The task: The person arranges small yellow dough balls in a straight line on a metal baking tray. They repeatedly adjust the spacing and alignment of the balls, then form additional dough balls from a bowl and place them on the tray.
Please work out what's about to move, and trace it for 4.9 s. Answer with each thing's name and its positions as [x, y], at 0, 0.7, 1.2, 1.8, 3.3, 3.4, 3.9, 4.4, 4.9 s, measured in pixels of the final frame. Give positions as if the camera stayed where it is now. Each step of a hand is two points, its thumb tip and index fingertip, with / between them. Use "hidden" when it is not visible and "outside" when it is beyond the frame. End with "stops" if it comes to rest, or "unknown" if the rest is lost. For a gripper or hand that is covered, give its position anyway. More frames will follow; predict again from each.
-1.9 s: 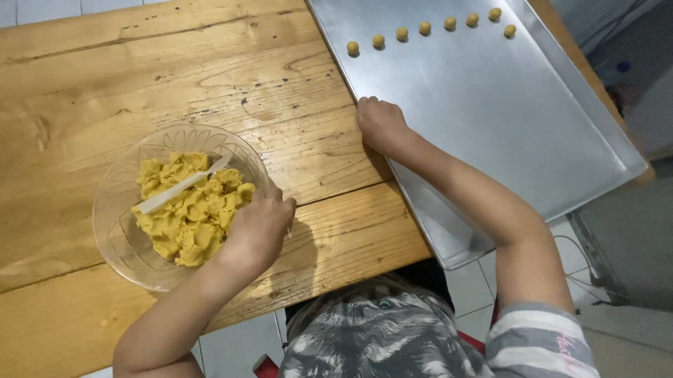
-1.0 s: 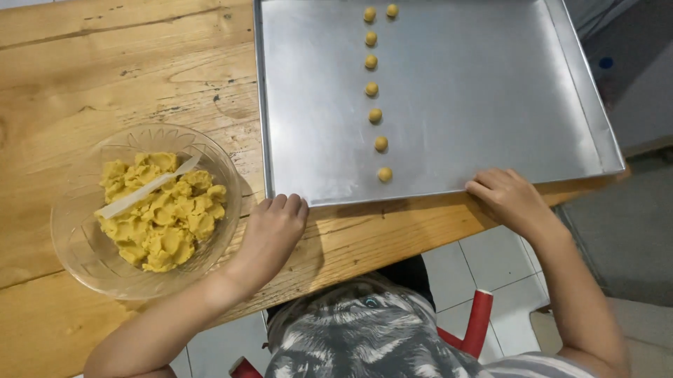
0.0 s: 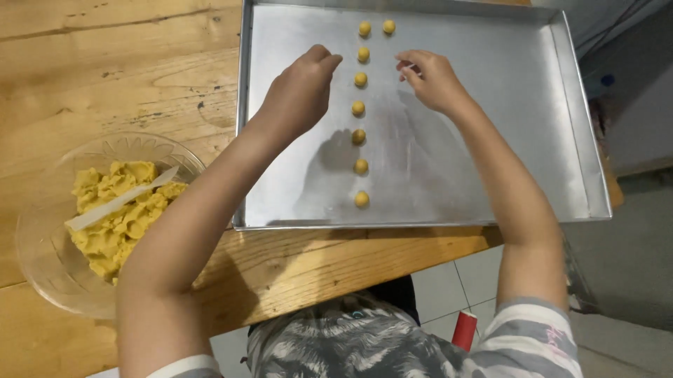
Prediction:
left hand: [312, 78]/[335, 63] [352, 55]/[354, 51] [357, 58]/[357, 56] [359, 58]/[357, 57] [362, 31]/[356, 27] [362, 30]/[357, 27] [353, 51]/[360, 47] [361, 54]/[361, 48] [348, 79]/[355, 63]
right hand: [404, 68]/[395, 59] [376, 56]/[369, 46] [373, 54]/[368, 50] [371, 57]/[369, 52] [365, 56]/[370, 49] [365, 56]/[369, 49] [368, 53]/[370, 46] [369, 52]/[369, 45] [383, 66]/[379, 51]

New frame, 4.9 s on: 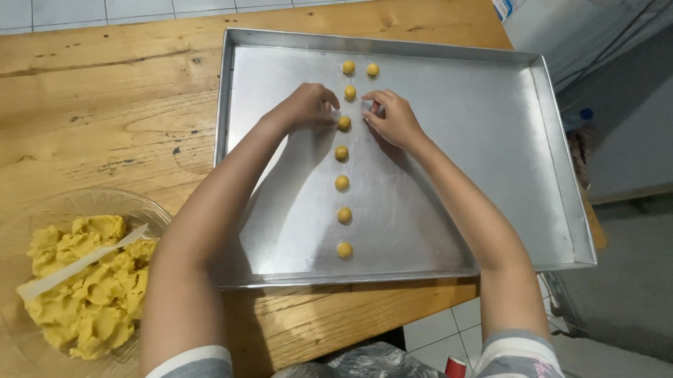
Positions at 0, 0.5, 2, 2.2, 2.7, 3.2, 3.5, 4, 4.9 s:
left hand: [331, 125]/[338, 109] [342, 132]/[344, 120] [328, 165]/[336, 148] [334, 159]/[339, 146] [344, 155]/[346, 128] [345, 156]/[343, 120] [346, 157]/[344, 122] [345, 156]/[345, 123] [339, 192]/[344, 180]
right hand: [366, 112]/[362, 98] [359, 132]/[354, 121] [366, 154]/[360, 140] [362, 161]/[357, 145] [356, 157]/[357, 145] [358, 154]/[359, 145] [359, 156]/[358, 146] [358, 155]/[358, 145] [360, 193]/[358, 183]

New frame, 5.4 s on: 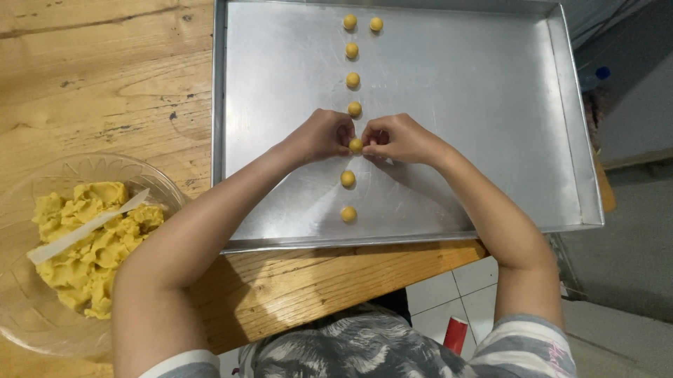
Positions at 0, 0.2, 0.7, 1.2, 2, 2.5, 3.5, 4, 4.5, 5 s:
left hand: [346, 155]/[352, 142] [347, 155]/[352, 140] [347, 159]/[351, 135] [338, 185]/[345, 172] [349, 191]/[358, 175] [326, 181]/[336, 169] [350, 220]/[362, 207] [334, 179]/[340, 170] [347, 180]/[347, 173] [341, 168]/[345, 160]
right hand: [365, 155]/[364, 147] [365, 154]/[365, 147] [369, 152]/[368, 141] [373, 183]/[370, 170] [368, 188]/[366, 177] [371, 186]/[371, 174] [374, 187]/[372, 177] [380, 172]/[379, 165] [368, 180]/[369, 172] [373, 159]/[372, 153]

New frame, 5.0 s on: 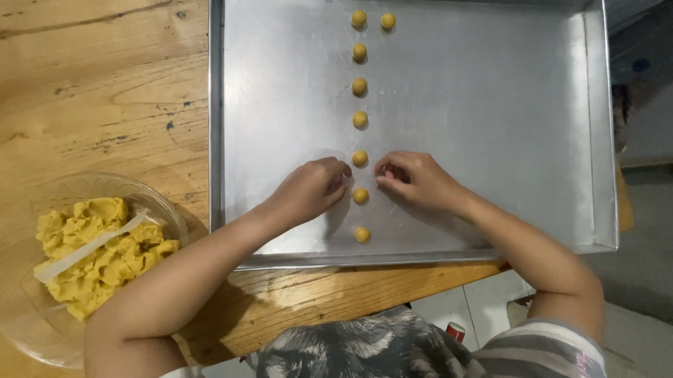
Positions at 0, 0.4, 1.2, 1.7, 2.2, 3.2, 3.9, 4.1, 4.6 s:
left hand: [342, 188]/[347, 178] [349, 167]/[349, 156] [346, 147]/[349, 134] [353, 61]/[350, 46] [352, 55]/[350, 46] [343, 95]/[342, 78] [348, 88]/[349, 81] [347, 88]/[348, 81] [339, 127]/[343, 110]
right hand: [376, 179]/[375, 171] [372, 162]/[368, 148] [381, 139]/[377, 128] [366, 59]/[367, 45] [365, 57]/[364, 46] [370, 95]/[365, 80] [367, 90]/[365, 79] [369, 89]/[364, 77] [375, 123]/[371, 106]

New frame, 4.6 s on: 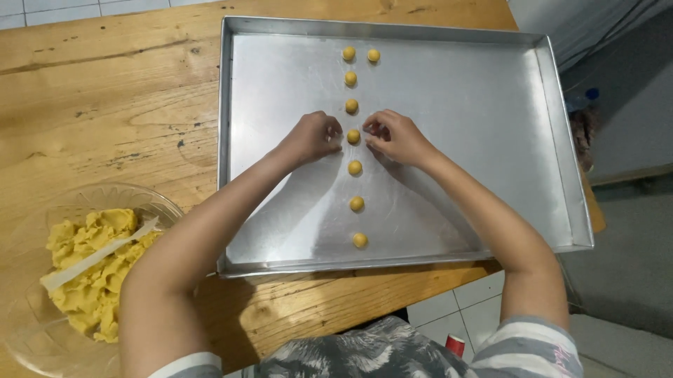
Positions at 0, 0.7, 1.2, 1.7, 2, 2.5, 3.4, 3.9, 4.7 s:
left hand: [336, 145]/[339, 130] [345, 143]/[343, 138] [343, 141]/[343, 136] [333, 168]/[339, 155] [340, 177]/[345, 165] [342, 173]/[345, 162] [341, 209]/[348, 204] [332, 212]/[335, 208] [344, 239]/[348, 235]
right hand: [368, 140]/[364, 125] [362, 142]/[361, 132] [362, 140]/[360, 131] [372, 163]/[370, 146] [363, 175]/[362, 162] [364, 175]/[361, 161] [360, 210]/[363, 200] [371, 215]/[375, 210] [363, 243]/[372, 238]

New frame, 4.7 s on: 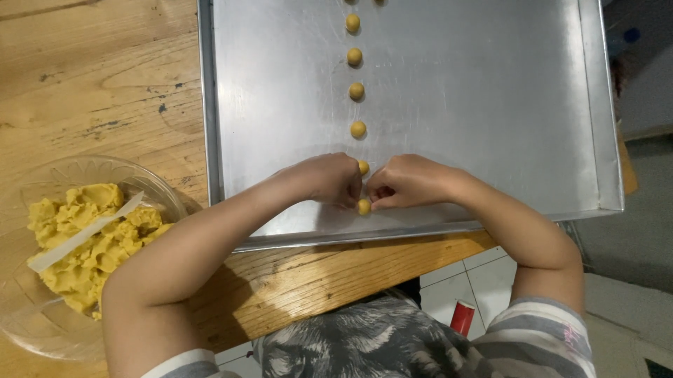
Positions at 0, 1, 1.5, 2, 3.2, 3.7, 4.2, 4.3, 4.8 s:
metal baking tray: [405, 97] [405, 97] [405, 94] [410, 105] [373, 104] [377, 113] stops
yellow dough ball: [359, 129] [359, 129] [359, 129] [359, 129] [359, 129] [359, 129] [325, 22] stops
yellow dough ball: [363, 167] [363, 167] [363, 167] [363, 167] [363, 167] [363, 167] [286, 23] stops
left hand: [351, 208]/[354, 204] [345, 189]/[334, 185] [290, 227]/[302, 230] [249, 158]/[229, 142] [240, 147]/[212, 102] [280, 38]/[277, 6] [287, 28]/[282, 27] [287, 27]/[282, 32] [284, 25]/[279, 34]
right hand: [371, 212]/[381, 206] [415, 189]/[421, 179] [540, 233]/[539, 232] [438, 311]/[422, 265] [294, 252]/[267, 220] [337, 39]/[329, 4] [330, 29]/[323, 21] stops

